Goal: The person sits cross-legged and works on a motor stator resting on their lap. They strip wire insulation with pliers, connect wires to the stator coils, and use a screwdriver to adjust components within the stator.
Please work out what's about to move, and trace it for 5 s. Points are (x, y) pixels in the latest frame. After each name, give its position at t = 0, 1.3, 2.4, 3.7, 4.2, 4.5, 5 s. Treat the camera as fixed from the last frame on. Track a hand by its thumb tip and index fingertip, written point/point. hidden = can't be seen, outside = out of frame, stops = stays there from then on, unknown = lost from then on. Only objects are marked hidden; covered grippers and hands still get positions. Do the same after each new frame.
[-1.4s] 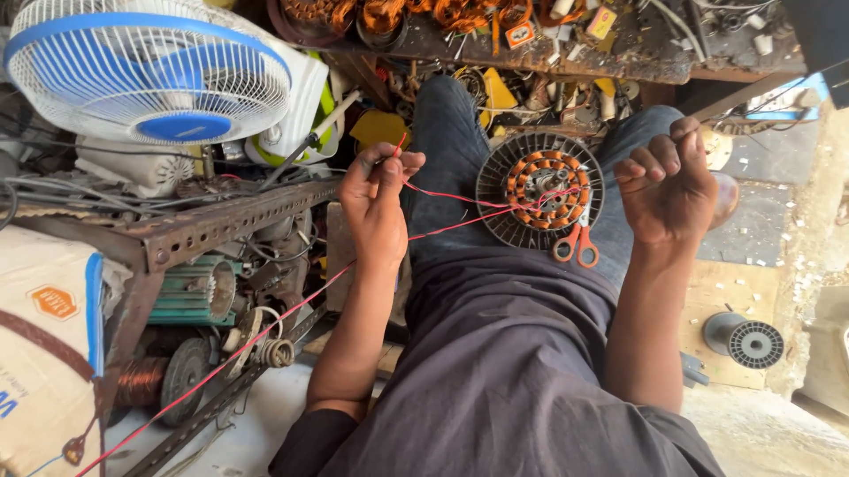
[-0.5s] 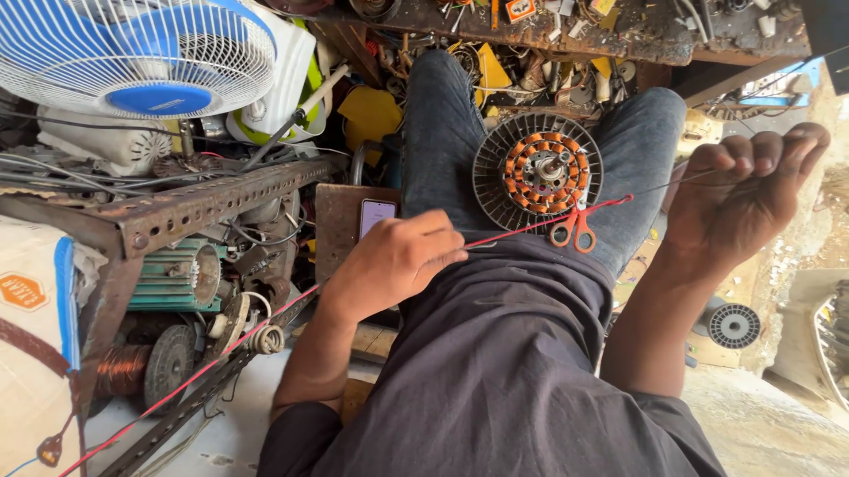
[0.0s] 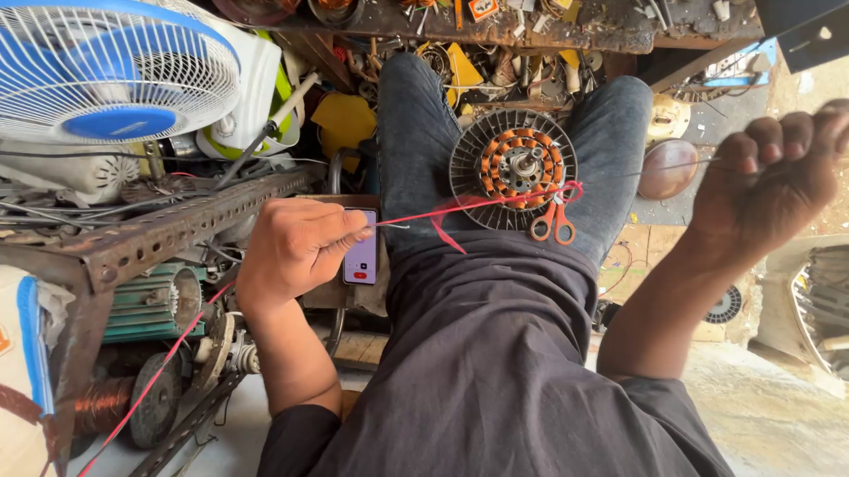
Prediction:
long red wire: (391, 221) (329, 182) (352, 178) (289, 152) (369, 200) (331, 179) (458, 202)
left hand: (371, 235)/(364, 223) (175, 154)/(172, 155) (183, 134)/(188, 146) (252, 139)/(248, 145) (338, 183)/(332, 183) (206, 158)/(203, 161) (401, 203)/(398, 180)
right hand: (839, 136)/(816, 142) (532, 224)/(545, 243) (599, 219)/(598, 215) (712, 215)/(719, 211) (426, 218)/(431, 224) (531, 202)/(527, 203) (554, 219)/(554, 218)

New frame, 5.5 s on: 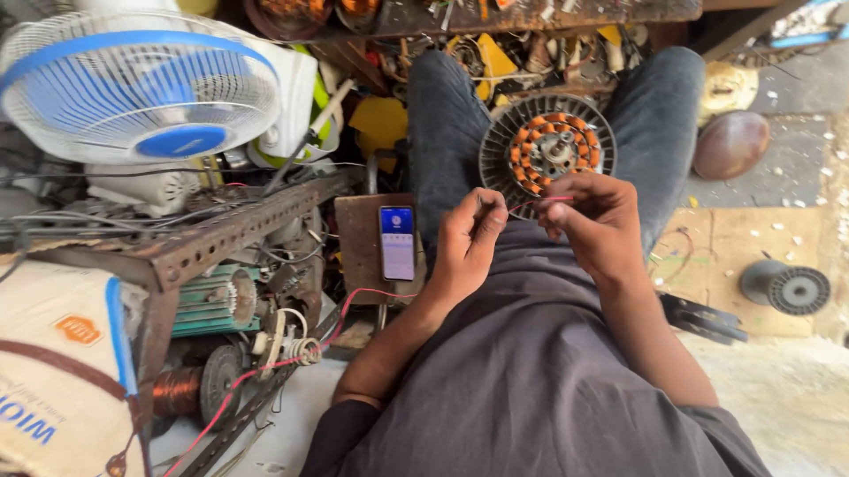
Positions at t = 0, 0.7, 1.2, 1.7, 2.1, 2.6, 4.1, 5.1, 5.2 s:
long red wire: (371, 291) (358, 297) (436, 274) (429, 270) (347, 320) (358, 310) (399, 266) (362, 273) (366, 307)
left hand: (505, 206)/(505, 210) (508, 198)/(505, 198) (475, 192)/(465, 194) (390, 171)/(386, 173) (494, 201)/(485, 189) (510, 207)/(503, 193) (382, 252)/(365, 214) (520, 196)/(527, 184) (529, 200)/(536, 198)
right hand: (552, 206)/(551, 195) (523, 199)/(524, 190) (623, 179)/(607, 178) (611, 173)/(609, 182) (516, 201)/(512, 193) (524, 200)/(521, 192) (552, 181)/(552, 184) (524, 199)/(528, 191) (533, 204)/(537, 198)

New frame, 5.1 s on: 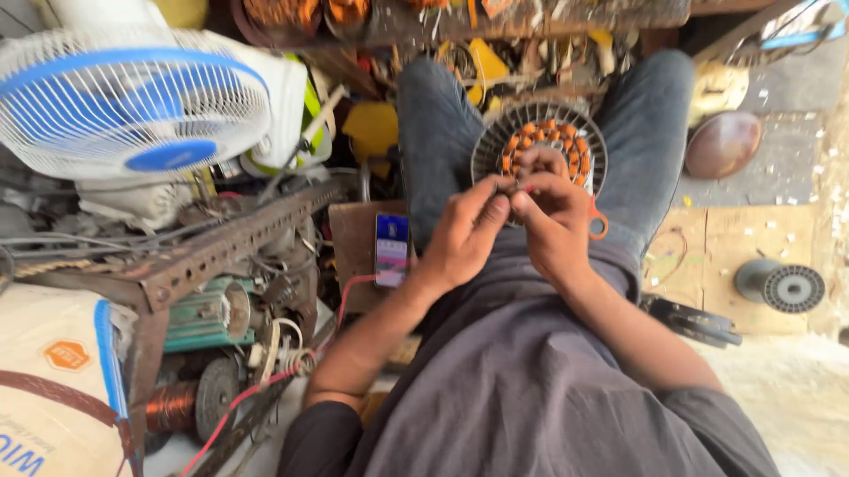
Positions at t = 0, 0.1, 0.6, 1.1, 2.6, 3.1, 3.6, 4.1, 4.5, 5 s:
long red wire: (356, 281) (360, 314) (358, 296) (365, 305) (363, 282) stops
orange-handled scissors: (594, 216) (594, 216) (594, 216) (594, 193) (543, 200) (542, 203) (541, 203) (542, 209) (549, 207) (553, 207)
left hand: (508, 200)/(516, 187) (517, 203)/(525, 201) (507, 205)/(508, 203) (507, 206)/(504, 206) (519, 218)/(524, 213) (516, 225)/(528, 226) (512, 229)/(521, 232) stops
right hand: (512, 203)/(516, 194) (522, 207)/(525, 201) (594, 196)/(601, 190) (576, 217)/(600, 196) (554, 260)/(548, 221) (553, 270)/(544, 226) (549, 255)/(545, 222) (551, 272)/(540, 228) (551, 263)/(546, 236) (549, 263)/(547, 241)

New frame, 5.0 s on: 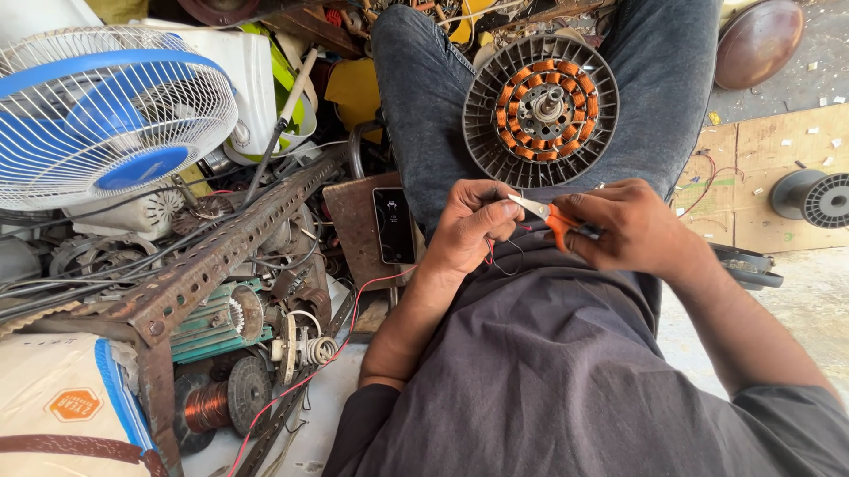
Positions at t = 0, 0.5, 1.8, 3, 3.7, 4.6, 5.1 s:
long red wire: (362, 288) (364, 290) (363, 291) (335, 342) (344, 338) (328, 320) (344, 302)
orange-handled scissors: (553, 219) (549, 220) (602, 183) (539, 173) (578, 153) (587, 133) (593, 123)
left hand: (510, 206)/(518, 209) (508, 202)/(515, 208) (513, 204)/(523, 205) (515, 200)/(519, 187) (427, 171)/(428, 160) (493, 193)/(496, 194) (513, 196)/(510, 199)
right hand: (559, 240)/(555, 215) (554, 251)/(555, 219) (574, 218)/(576, 178) (527, 181)/(537, 143) (565, 167)/(596, 115) (582, 156)/(591, 146) (519, 207)/(519, 187)

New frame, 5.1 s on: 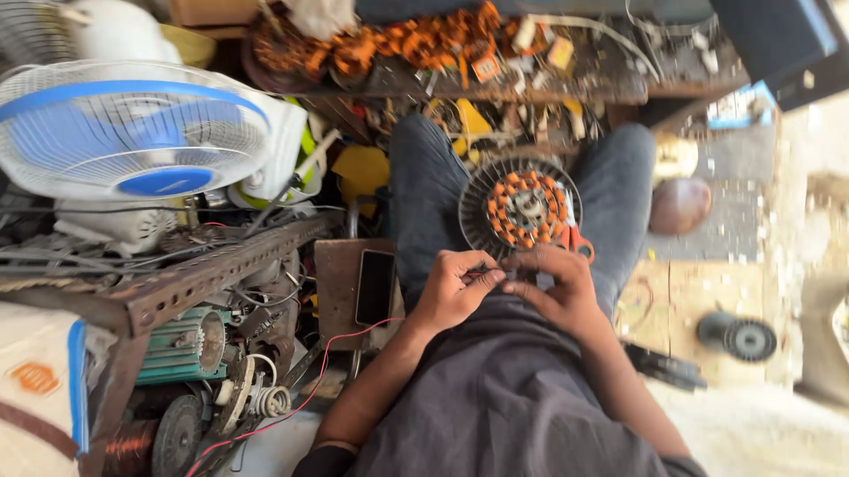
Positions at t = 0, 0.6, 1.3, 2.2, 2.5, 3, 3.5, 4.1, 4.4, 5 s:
long red wire: (332, 341) (347, 327) (344, 328) (345, 326) (348, 325) (346, 325) (350, 326) stops
orange-handled scissors: (573, 233) (573, 233) (584, 228) (500, 269) (503, 276) (505, 274) stops
left hand: (503, 273)/(500, 276) (514, 273)/(512, 273) (472, 241)/(476, 237) (465, 238)/(475, 236) (482, 248)/(481, 244) (485, 247)/(485, 242) (485, 249)/(490, 242) (487, 249)/(497, 249) stops
right hand: (507, 284)/(510, 266) (545, 256)/(546, 256) (570, 249)/(595, 223) (500, 297)/(500, 265) (502, 307)/(496, 275) (504, 302)/(504, 265) (498, 309)/(503, 269) (511, 291)/(514, 258) (503, 293)/(509, 252) (503, 298)/(509, 252)

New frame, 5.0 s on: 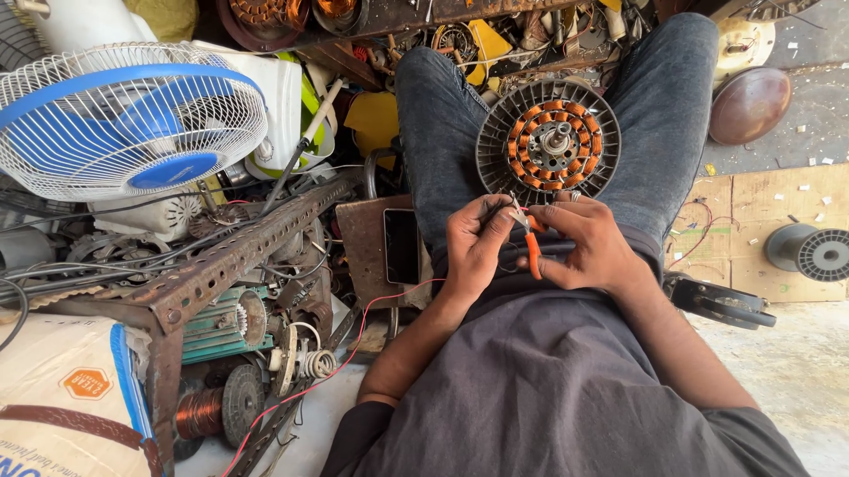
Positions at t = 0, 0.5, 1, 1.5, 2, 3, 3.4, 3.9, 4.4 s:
long red wire: (369, 303) (367, 303) (362, 309) (360, 308) (369, 302) (376, 314) (406, 286) (363, 298) (338, 340)
orange-handled scissors: (529, 232) (531, 233) (543, 231) (541, 234) (534, 235) (621, 160) (601, 168) (605, 175) (605, 175)
left hand: (509, 210)/(519, 206) (506, 209)/(516, 207) (516, 213)/(516, 208) (509, 214)/(511, 205) (512, 218)/(524, 218) (482, 208)/(491, 207) (470, 212)/(481, 217) (526, 216)/(526, 218) (468, 208)/(475, 210)
right hand: (526, 262)/(527, 210) (531, 264)/(533, 215) (551, 258)/(549, 221) (551, 259)/(540, 222) (542, 261)/(537, 217) (606, 183)/(620, 176) (597, 200)/(602, 194) (541, 227)/(541, 213) (717, 140)/(715, 131)

